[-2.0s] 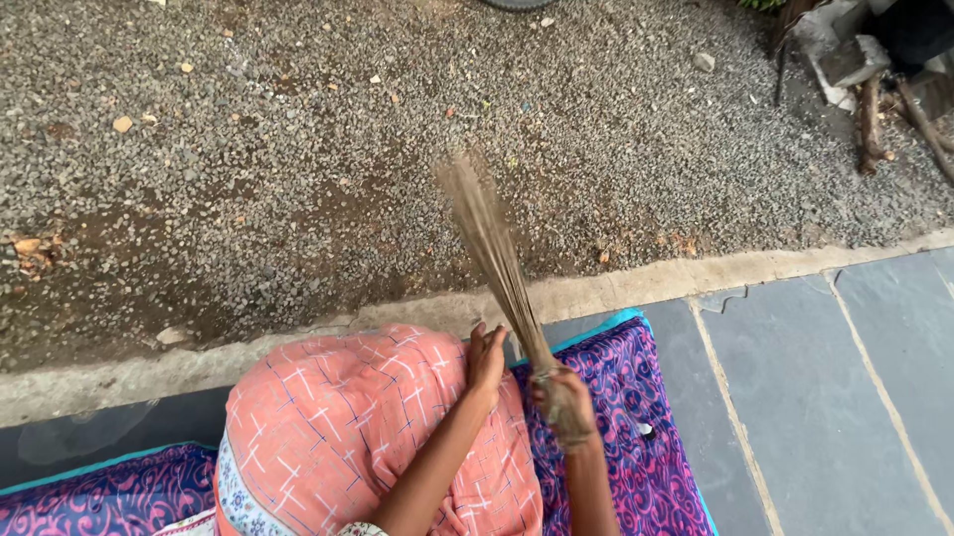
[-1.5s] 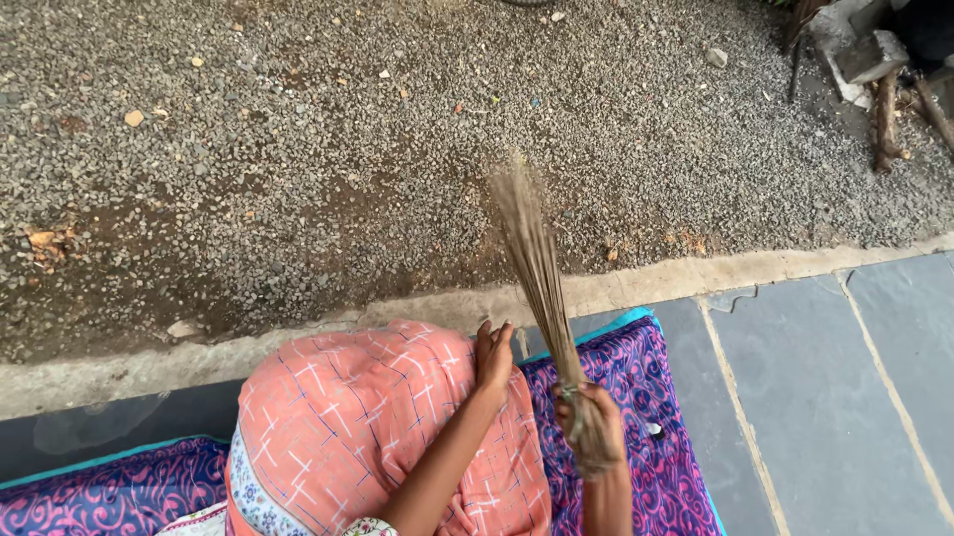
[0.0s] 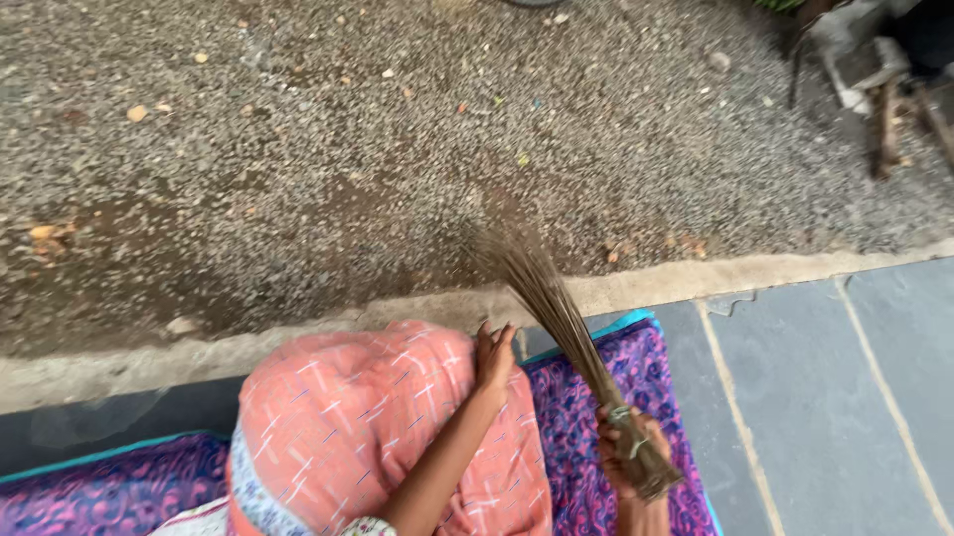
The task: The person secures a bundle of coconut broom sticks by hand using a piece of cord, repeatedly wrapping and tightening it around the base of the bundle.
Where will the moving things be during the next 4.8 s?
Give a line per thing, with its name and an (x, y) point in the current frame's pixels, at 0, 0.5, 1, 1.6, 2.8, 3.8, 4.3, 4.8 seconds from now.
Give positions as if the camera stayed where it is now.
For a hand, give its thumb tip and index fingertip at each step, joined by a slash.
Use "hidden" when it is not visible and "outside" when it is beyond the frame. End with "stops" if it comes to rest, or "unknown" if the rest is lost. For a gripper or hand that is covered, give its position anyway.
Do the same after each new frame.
tied bundle of coconut broom sticks: (577, 350) (564, 350) (555, 327) (528, 314) (515, 304) (509, 292) (503, 303) (526, 313)
right hand: (641, 410)/(607, 399) (623, 408)/(587, 409) (591, 403)/(585, 370) (561, 392)/(557, 360) (543, 380)/(540, 349) (541, 343)/(528, 319) (536, 358)/(528, 335) (552, 378)/(547, 351)

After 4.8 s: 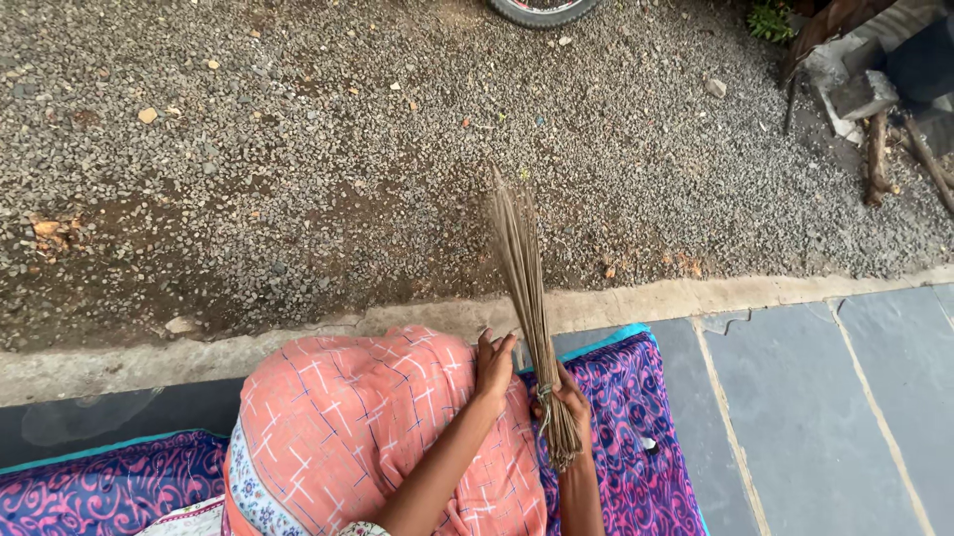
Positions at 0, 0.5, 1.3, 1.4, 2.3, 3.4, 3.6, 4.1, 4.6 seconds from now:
tied bundle of coconut broom sticks: (532, 320) (549, 324) (544, 312) (536, 311) (528, 315) (530, 310) (526, 310) (548, 296) (564, 299)
right hand: (556, 385)/(552, 358) (564, 390)/(563, 367) (563, 360)/(559, 340) (557, 365)/(553, 340) (572, 376)/(550, 352) (547, 372)/(547, 343) (551, 377)/(547, 343) (555, 366)/(559, 337) (569, 348)/(575, 329)

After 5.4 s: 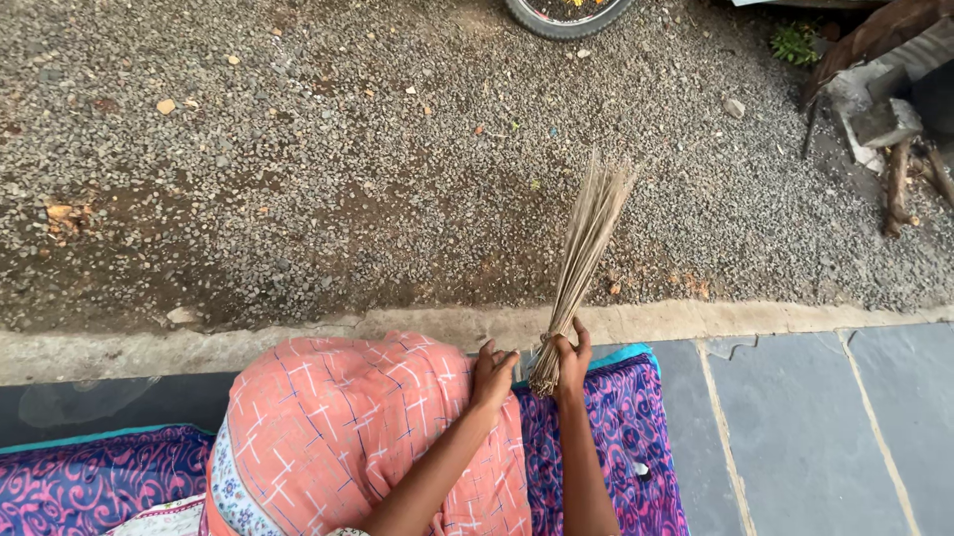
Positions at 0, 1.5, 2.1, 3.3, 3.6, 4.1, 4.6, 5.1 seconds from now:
tied bundle of coconut broom sticks: (575, 275) (561, 295) (553, 303) (550, 252) (486, 195) (526, 201) (547, 217) (539, 204)
left hand: (515, 354)/(492, 340) (515, 363)/(498, 349) (545, 374)/(538, 362) (507, 311)/(508, 311) (425, 250)/(435, 255) (435, 252)/(446, 253) (427, 242)/(430, 248) (425, 241)/(428, 246)
right hand: (559, 338)/(573, 317) (564, 331)/(538, 331) (554, 341)/(531, 344) (536, 297)/(530, 293) (474, 222)/(470, 222) (491, 233)/(490, 232) (530, 230)/(529, 224) (534, 222)/(528, 218)

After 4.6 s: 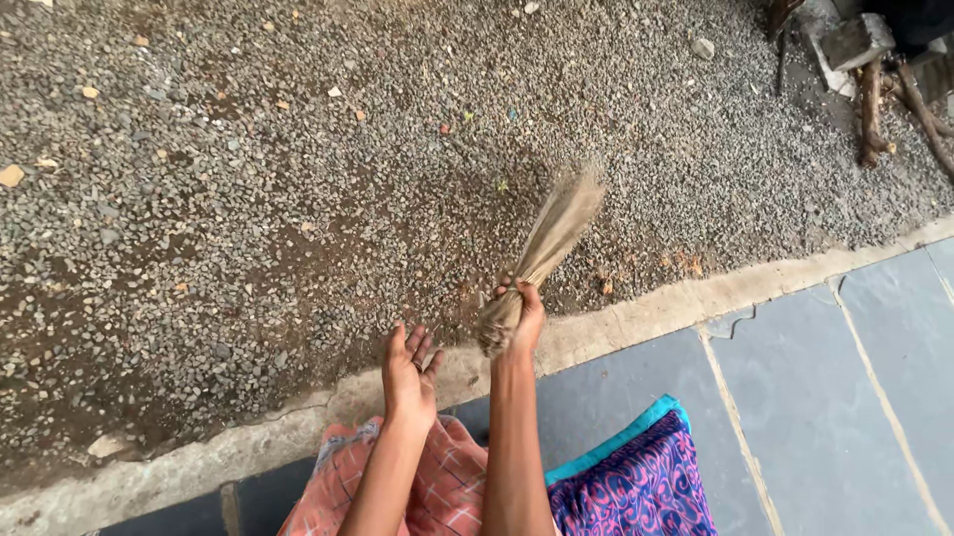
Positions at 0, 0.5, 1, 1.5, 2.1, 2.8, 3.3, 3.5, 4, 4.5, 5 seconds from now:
tied bundle of coconut broom sticks: (537, 261) (525, 247) (575, 233) (469, 238) (435, 242) (452, 229) (394, 164) (441, 182) (427, 207) (505, 218) (475, 203)
left hand: (397, 327)/(401, 321) (393, 326)/(398, 320) (401, 333)/(404, 324) (411, 339)/(411, 328) (422, 329)/(435, 320) (412, 335)/(426, 324) (379, 341)/(401, 331) (381, 339)/(404, 330) (381, 335)/(397, 326) (398, 333)/(408, 324) (398, 333)/(406, 323)
right hand: (519, 282)/(515, 271) (523, 272)/(514, 264) (533, 278)/(532, 271) (465, 279)/(461, 278) (438, 277)/(427, 273) (443, 266)/(438, 255) (418, 201)/(405, 202) (444, 219)/(435, 214) (425, 254)/(415, 248) (478, 252)/(475, 244) (474, 240)/(464, 232)

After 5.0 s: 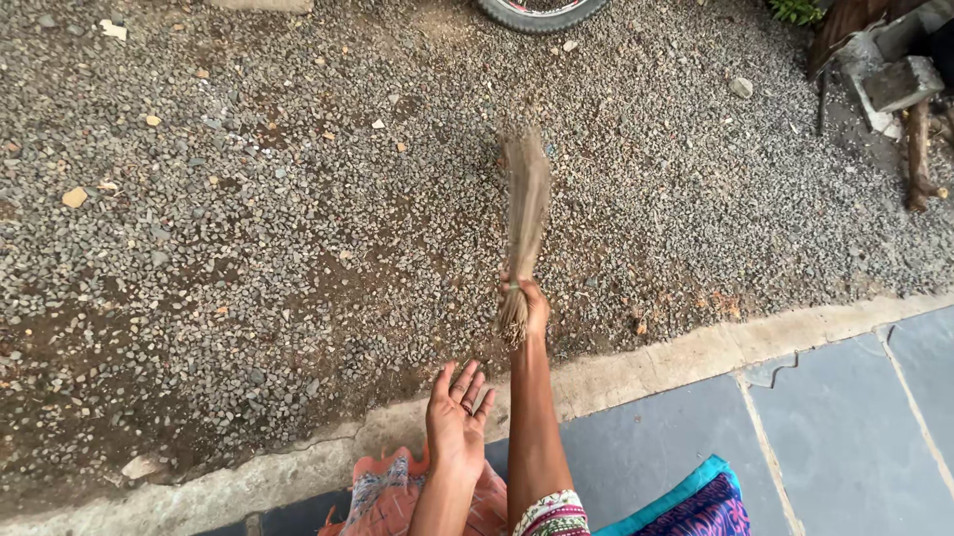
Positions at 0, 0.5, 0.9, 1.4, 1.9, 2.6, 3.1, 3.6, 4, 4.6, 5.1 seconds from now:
tied bundle of coconut broom sticks: (523, 241) (581, 231) (524, 271) (508, 292) (500, 294) stops
left hand: (445, 373)/(451, 360) (451, 368)/(456, 358) (443, 370)/(449, 359) (458, 368)/(466, 357) (467, 363)/(476, 348) (464, 369)/(473, 372) (461, 370)/(475, 370) (461, 369)/(475, 367) (462, 369)/(477, 365) (458, 368)/(473, 361) (455, 367)/(471, 361)
right hand: (521, 279)/(510, 270) (555, 274)/(551, 259) (515, 330)/(510, 312) (510, 322)/(499, 319) (498, 319)/(480, 319) (496, 313)/(486, 312) (494, 312)/(488, 311) (497, 310)/(482, 308) stops

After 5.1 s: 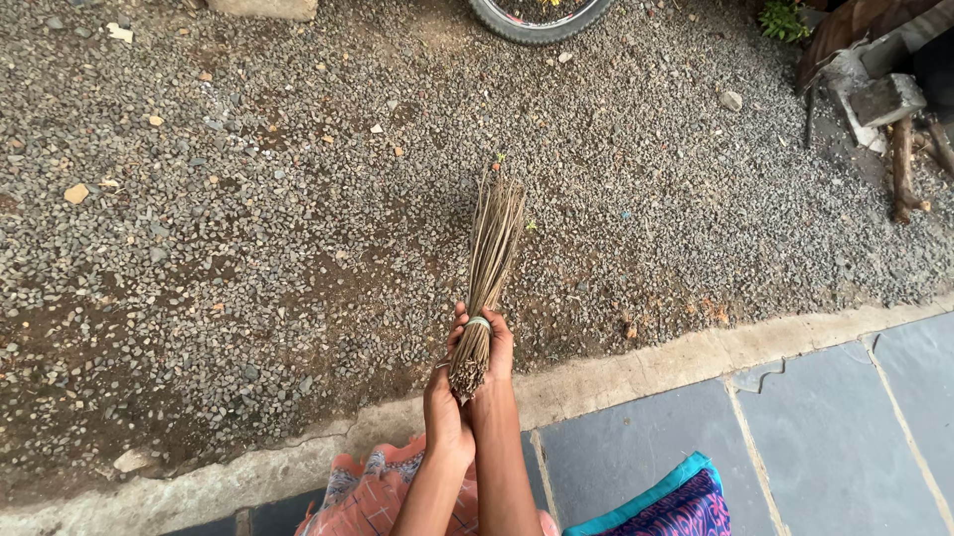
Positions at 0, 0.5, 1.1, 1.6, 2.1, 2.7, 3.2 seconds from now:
tied bundle of coconut broom sticks: (484, 289) (483, 288) (481, 288) (485, 271) (464, 289) (431, 284) (498, 278)
left hand: (446, 362)/(461, 355) (445, 364)/(462, 354) (450, 365)/(461, 359) (429, 357)/(429, 339) (427, 352)/(423, 340) (424, 353)/(420, 341) (432, 354)/(428, 338)
right hand: (486, 309)/(467, 303) (485, 311)/(465, 306) (482, 308)/(465, 304) (465, 318)/(460, 316) (508, 316)/(475, 297) (491, 319)/(472, 312) (498, 323)/(485, 307)

